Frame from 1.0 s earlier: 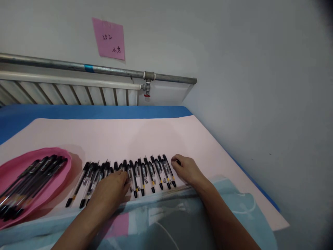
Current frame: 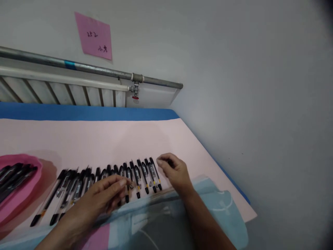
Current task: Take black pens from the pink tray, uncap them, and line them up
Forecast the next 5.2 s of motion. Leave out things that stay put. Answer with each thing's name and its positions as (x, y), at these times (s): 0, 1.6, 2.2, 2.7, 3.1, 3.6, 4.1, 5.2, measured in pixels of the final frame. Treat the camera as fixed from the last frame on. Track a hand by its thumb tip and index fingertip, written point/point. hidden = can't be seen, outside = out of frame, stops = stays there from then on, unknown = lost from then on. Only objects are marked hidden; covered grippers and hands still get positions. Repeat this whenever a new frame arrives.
clear and black pen cap: (170, 162) (157, 166) stops
black pen: hidden hidden outside (57, 156) (132, 181) (130, 186) (123, 193) (127, 199)
clear and black pen cap: hidden hidden hidden (61, 142) (139, 172) (159, 163) (149, 178) (140, 191)
left hand: (128, 179)/(130, 180) (124, 180)/(125, 186) (1, 177)/(1, 180) (59, 157)/(63, 156) (135, 179)/(137, 181) (136, 183)/(133, 192) (131, 176)/(131, 178) (114, 168)/(116, 172)
right hand: (158, 162)/(157, 162) (163, 167)/(161, 168) (161, 166)/(160, 165) (160, 163)/(157, 163) (141, 172)/(138, 175) (158, 161)/(156, 162) (131, 185)/(134, 182) (128, 202)/(128, 200)

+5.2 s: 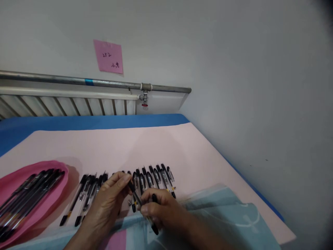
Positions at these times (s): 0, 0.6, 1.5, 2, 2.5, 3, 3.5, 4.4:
black pen: (143, 206) (144, 200) (141, 204) (138, 206) (141, 196) (141, 197) (143, 202) (148, 204)
clear and black pen cap: (155, 199) (156, 194) (153, 200) (151, 203) (154, 196) (154, 197) (165, 182) (168, 178)
left hand: (129, 174)/(131, 178) (128, 173)/(135, 170) (128, 174)/(131, 176) (126, 172)/(123, 179) (126, 172)/(132, 169) (140, 184)/(141, 185) (148, 195)/(148, 203) (154, 196)/(155, 204)
right hand: (143, 209)/(143, 207) (145, 203)/(144, 203) (141, 208)/(141, 207) (139, 213)/(138, 211) (142, 202)/(142, 202) (140, 203)/(142, 203) (156, 178)/(150, 181) (153, 178)/(153, 176)

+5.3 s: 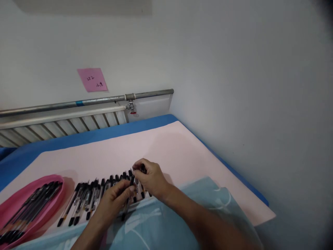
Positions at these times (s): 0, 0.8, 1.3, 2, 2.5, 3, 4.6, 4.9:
black pen: (128, 197) (158, 175) stops
clear and black pen cap: (143, 168) (164, 144) (156, 153) (157, 157) (160, 165) (162, 162) (161, 168) (161, 168)
left hand: (136, 186)/(132, 194) (162, 165)/(160, 171) (154, 164)/(152, 168) (132, 166)/(130, 168) (129, 168)/(129, 168) (129, 168)/(129, 169) (125, 169)/(125, 169) (109, 170)/(112, 169)
right hand: (137, 169)/(133, 167) (163, 150)/(162, 149) (160, 159)/(157, 158) (158, 160)/(156, 159) (161, 166)/(160, 169) (161, 163)/(161, 166) (165, 164)/(165, 167) (166, 159)/(165, 165)

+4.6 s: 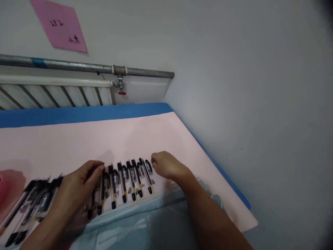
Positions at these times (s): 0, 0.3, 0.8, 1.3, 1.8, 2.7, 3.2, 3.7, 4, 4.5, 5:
black pen: hidden hidden outside outside (121, 176) (133, 167) (126, 165) (124, 173) (124, 174) (126, 169) (124, 170)
clear and black pen cap: hidden hidden hidden outside (131, 158) (135, 166) (138, 170) (142, 183) (141, 178) (139, 170) (139, 172)
left hand: (102, 167)/(102, 166) (75, 170)/(81, 167) outside outside (128, 171)/(128, 169) (138, 154)/(140, 154) (125, 152)/(125, 149) (109, 148)/(117, 145) (108, 148)/(111, 147) (108, 145)/(116, 144) (113, 147)/(113, 150)
right hand: (154, 163)/(153, 165) (156, 157)/(154, 163) (155, 156)/(154, 162) (156, 158)/(155, 163) (137, 157)/(133, 159) (148, 148)/(149, 148) (127, 173)/(126, 170) (130, 179)/(126, 179) (130, 179)/(126, 180) (129, 175)/(126, 177) (128, 177)/(125, 179)

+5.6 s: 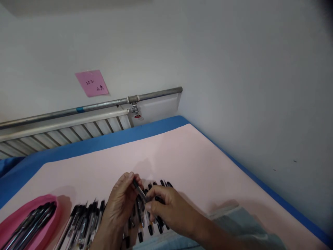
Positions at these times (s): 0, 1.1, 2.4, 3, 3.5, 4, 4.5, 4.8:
black pen: (146, 199) (147, 196) (178, 179) (183, 187) (188, 201) (187, 199) (182, 200) (182, 200)
clear and black pen cap: (159, 200) (161, 196) (174, 174) (173, 184) (174, 188) (174, 188) hidden hidden
left hand: (133, 173)/(134, 177) (129, 172)/(132, 171) (141, 175)/(142, 176) (140, 176)/(142, 177) stops
right hand: (150, 205)/(147, 207) (151, 201)/(149, 201) (183, 186)/(178, 180) (188, 194)/(179, 185) (188, 201)/(184, 198) (193, 198)/(181, 189) (189, 199)/(184, 197) (181, 186)/(175, 183)

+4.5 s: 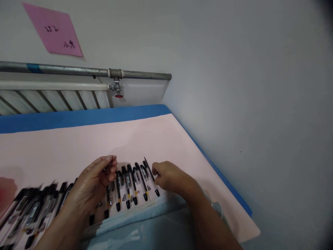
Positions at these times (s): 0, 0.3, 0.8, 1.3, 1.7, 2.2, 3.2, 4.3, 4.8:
left hand: (114, 157)/(115, 158) (115, 158)/(116, 158) (117, 159)/(117, 160) (116, 159)/(117, 159) (116, 159)/(117, 159) (114, 158)/(120, 158) (121, 157)/(133, 158) (119, 157)/(129, 159) (118, 158)/(129, 159)
right hand: (159, 178)/(155, 177) (154, 167)/(149, 165) (151, 164)/(144, 158) (153, 169)/(151, 169) (156, 175)/(154, 176) (156, 174)/(154, 175) (160, 176)/(158, 180) (157, 168)/(154, 166) (157, 164)/(154, 166)

